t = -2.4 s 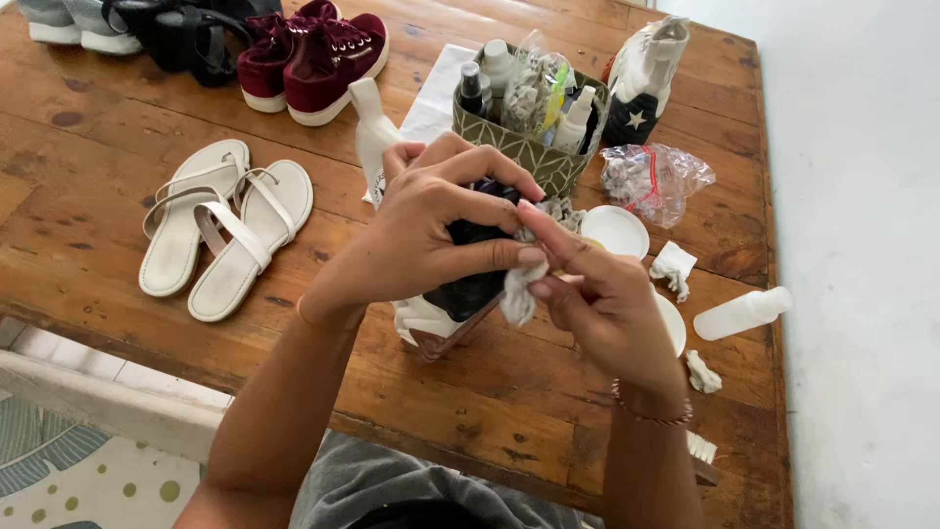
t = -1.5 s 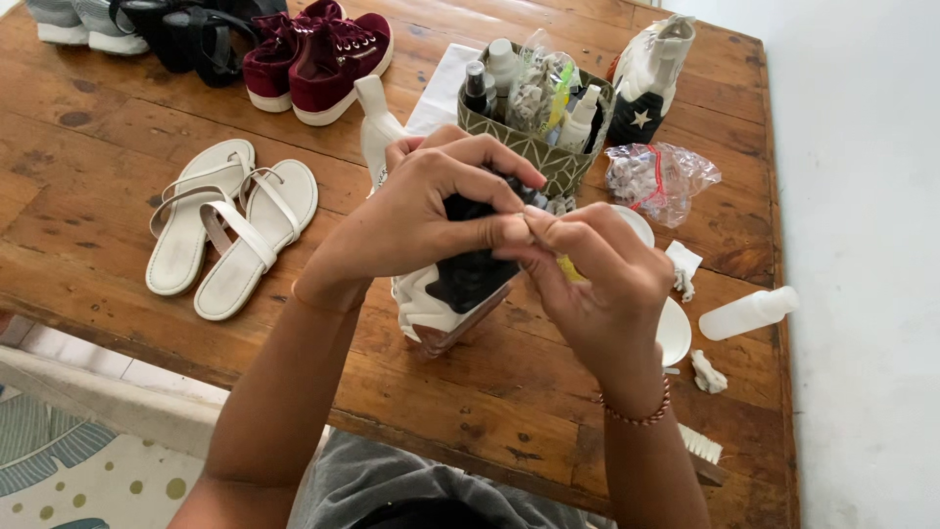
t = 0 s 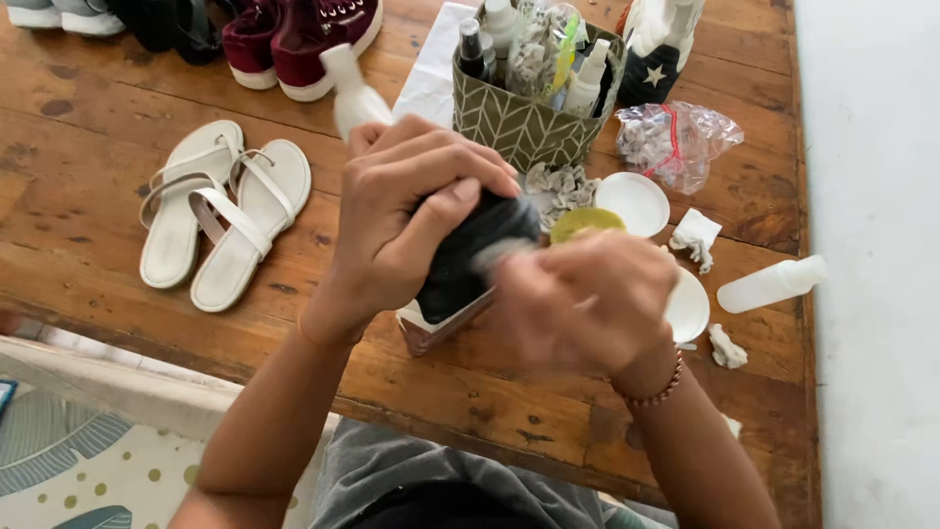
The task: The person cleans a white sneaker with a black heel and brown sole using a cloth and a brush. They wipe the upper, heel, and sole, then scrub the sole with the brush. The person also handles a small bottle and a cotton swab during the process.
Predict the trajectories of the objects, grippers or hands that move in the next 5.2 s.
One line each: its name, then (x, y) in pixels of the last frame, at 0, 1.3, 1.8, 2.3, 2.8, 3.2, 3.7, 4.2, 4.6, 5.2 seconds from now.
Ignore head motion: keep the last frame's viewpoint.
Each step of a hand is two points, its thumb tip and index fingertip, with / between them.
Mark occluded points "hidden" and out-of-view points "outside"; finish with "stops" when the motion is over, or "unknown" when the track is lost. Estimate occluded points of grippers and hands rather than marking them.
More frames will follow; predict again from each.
white high-top sneaker with black heel: (448, 242) (447, 244) (445, 268) (528, 338) (521, 354) (540, 357) (571, 377) (567, 372) stops
small crumpled white cleaning cloth: (502, 256) (508, 293) (559, 251) (627, 361) (617, 420) (607, 470) (546, 447) (568, 486) (566, 478) (544, 453)
left hand: (467, 176)/(513, 204) (458, 251)/(560, 229) (473, 256)/(526, 255) (563, 497)/(523, 320) (524, 488)/(468, 375) (498, 394)/(533, 360) (515, 405)/(494, 353) (511, 405)/(492, 350) (509, 406)/(492, 351) (516, 413)/(494, 358)
right hand: (520, 262)/(516, 273) (511, 307)/(545, 330) (581, 244)/(580, 275) (634, 375)/(622, 367) (598, 404)/(589, 388) (625, 480)/(631, 469) (546, 462)/(547, 451) (570, 491)/(575, 491) (571, 481)/(576, 478) (544, 471)/(545, 457)

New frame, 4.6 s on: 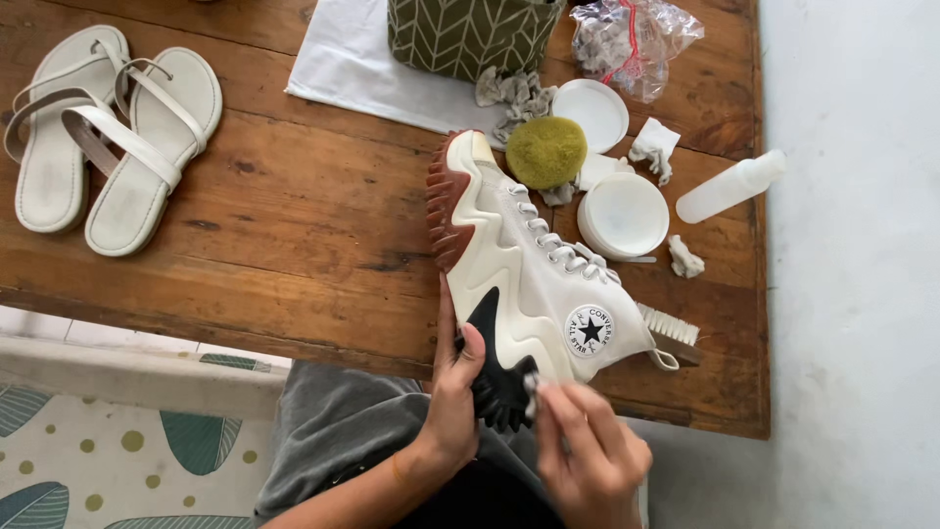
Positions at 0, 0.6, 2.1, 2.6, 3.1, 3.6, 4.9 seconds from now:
white high-top sneaker with black heel: (526, 279) (529, 281) (531, 264) (531, 274) (535, 275) (535, 279) (467, 253)
small crumpled white cleaning cloth: (532, 388) (507, 364) (501, 286) (501, 363) (494, 324) (508, 372) (730, 381)
left hand: (467, 321)/(447, 270) (476, 328)/(450, 278) (479, 329)/(457, 274) (475, 326)/(455, 274) (484, 331)/(460, 275) (477, 326)/(453, 274) (387, 266)/(454, 253)
right hand: (536, 390)/(542, 387) (508, 382)/(508, 368) (504, 294)/(507, 291) (515, 365)/(510, 363) (491, 331)/(511, 342) (513, 385)/(516, 375) (748, 382)/(740, 349)

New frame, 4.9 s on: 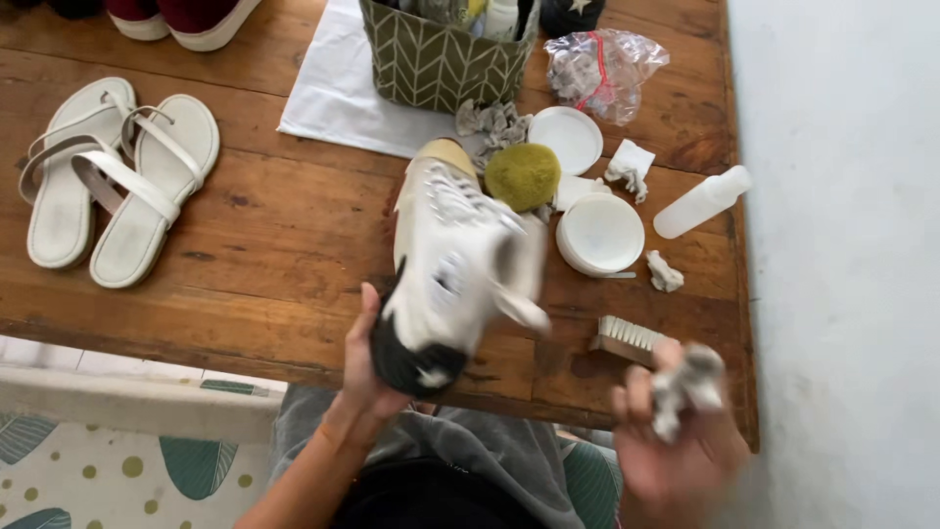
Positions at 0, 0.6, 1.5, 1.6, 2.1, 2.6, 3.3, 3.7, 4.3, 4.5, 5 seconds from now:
white high-top sneaker with black heel: (448, 272) (400, 257) stops
small crumpled white cleaning cloth: (684, 388) (514, 299) (514, 290) (515, 289) (528, 292) (522, 286) (527, 273) (534, 278) (537, 288) (536, 284) (529, 267)
small white plastic bottle: (702, 203) (702, 203) (702, 203) (702, 203) (702, 203) (706, 196) (614, 285) (613, 269) (624, 249) (617, 247) (653, 250)
thin metal swab stick: hidden hidden (560, 308) (558, 304) (548, 282) (564, 322) stops
left hand: (368, 286)/(434, 272) (270, 308)/(297, 277) (500, 284)/(503, 290) (499, 283)/(500, 289) (527, 297)/(526, 271) (534, 295)/(533, 271) (530, 281)/(529, 267) (538, 279)/(546, 280) (547, 303)/(535, 256) (544, 298)/(531, 250) (522, 290)/(522, 245)
right hand: (701, 388)/(691, 357) (529, 319)/(518, 296) (554, 350)/(558, 299) (545, 342)/(544, 313) (540, 316)/(535, 315) (691, 203)/(751, 177) (577, 298)/(607, 261) (603, 275)/(595, 250) (611, 270)/(582, 252) (608, 267)/(582, 242) (622, 260)/(663, 236)

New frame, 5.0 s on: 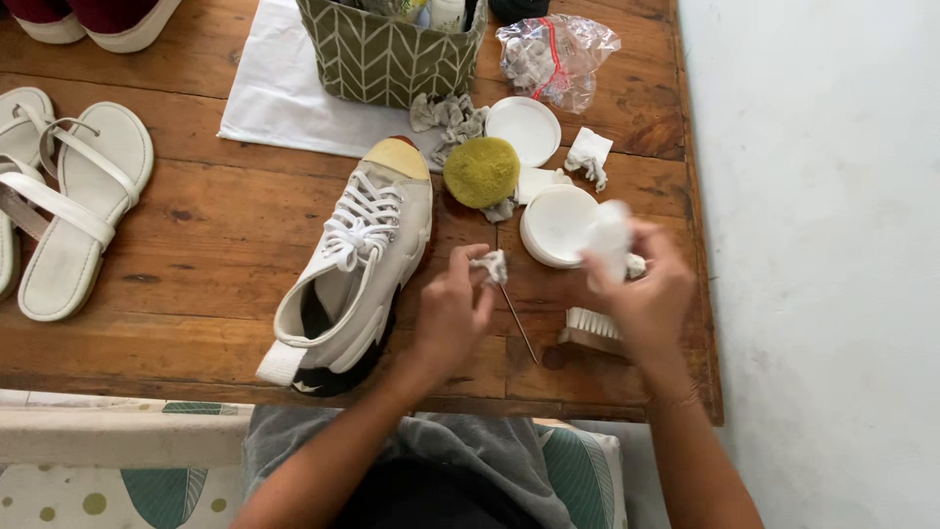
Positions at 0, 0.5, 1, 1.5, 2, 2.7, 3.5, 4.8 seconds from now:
white high-top sneaker with black heel: (352, 267) (352, 267) (352, 267) (352, 267) (352, 267) (352, 267) (352, 263) (432, 274)
small crumpled white cleaning cloth: (491, 267) (483, 269) (482, 270) (525, 272) (525, 310) (504, 346) (432, 342) (565, 310)
small white plastic bottle: (609, 244) (659, 217) (651, 198) stops
thin metal swab stick: (519, 323) (519, 323) (519, 323) (593, 301) (624, 297) (628, 312) stops
left hand: (486, 292)/(482, 246) (492, 286)/(492, 271) (473, 278)/(473, 255) (503, 292)/(530, 279) (511, 303)/(513, 306) (487, 346)/(491, 319) (344, 350)/(293, 268) (521, 244)/(478, 271)
right hand: (580, 256)/(618, 229) (640, 216)/(676, 211) (551, 281)/(597, 265) (586, 326)/(598, 336) (629, 315)/(640, 324) (513, 350)/(497, 319) (433, 355)/(437, 330) (560, 315)/(570, 300)

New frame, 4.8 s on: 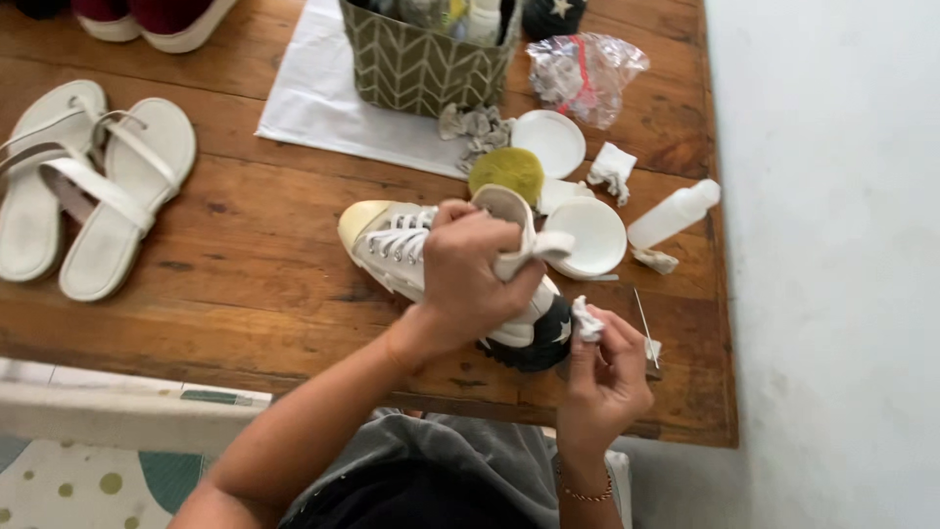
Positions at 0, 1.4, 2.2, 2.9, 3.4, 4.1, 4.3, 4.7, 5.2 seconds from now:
white high-top sneaker with black heel: (458, 276) (471, 275) (457, 286) (456, 288) (453, 291) (435, 283) (441, 280) (450, 270) (479, 256)
small crumpled white cleaning cloth: (586, 319) (543, 396) (520, 365) (530, 406) (504, 408) (458, 408) (428, 386) (433, 379) (446, 374)
left hand: (547, 252)/(505, 275) (568, 301)/(534, 315) (512, 329)/(468, 333) (516, 331)/(468, 333) (526, 329)/(470, 336) (525, 332)/(523, 317) (523, 335)/(517, 324) (542, 326)/(525, 322) (584, 315)/(580, 288)
right hand: (580, 324)/(591, 310) (545, 413)/(543, 399) (523, 384)/(521, 365) (541, 415)/(530, 426) (505, 410)/(506, 406) (457, 427)/(444, 405) (439, 407)/(437, 379) (447, 396)/(428, 381) (457, 385)/(436, 377)

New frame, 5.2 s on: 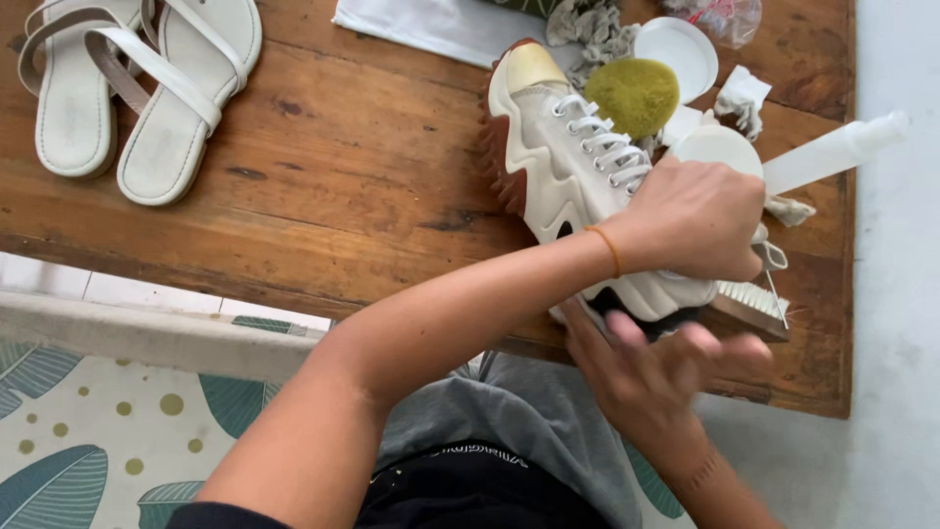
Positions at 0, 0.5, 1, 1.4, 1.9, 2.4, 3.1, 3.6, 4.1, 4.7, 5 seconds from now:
white high-top sneaker with black heel: (590, 184) (590, 187) (579, 180) (584, 193) (581, 187) (580, 197) (587, 192) (580, 196) (585, 200) (582, 205) (587, 210)
small crumpled white cleaning cloth: (566, 312) (567, 312) (569, 313) (570, 314) (583, 334) (623, 332) (656, 350) (699, 357) (681, 353) (722, 369) (705, 349)
left hand: (744, 255)/(732, 224) (733, 250)/(722, 227) (738, 246)/(719, 237) (727, 250)/(713, 227) (717, 244)/(702, 232) (743, 256)/(713, 221) (727, 240)/(711, 224) (719, 248)/(693, 235) (711, 249)/(686, 233) (714, 251)/(688, 258) (712, 254)/(670, 239)
right hand: (570, 324)/(562, 313) (547, 284)/(558, 252) (559, 265)/(578, 225) (569, 330)/(566, 310) (577, 307)/(588, 329) (584, 343)/(595, 335) (635, 342)/(634, 346) (672, 354)/(681, 355) (650, 349)/(664, 363) (696, 358)/(722, 374) (699, 355)/(695, 357)

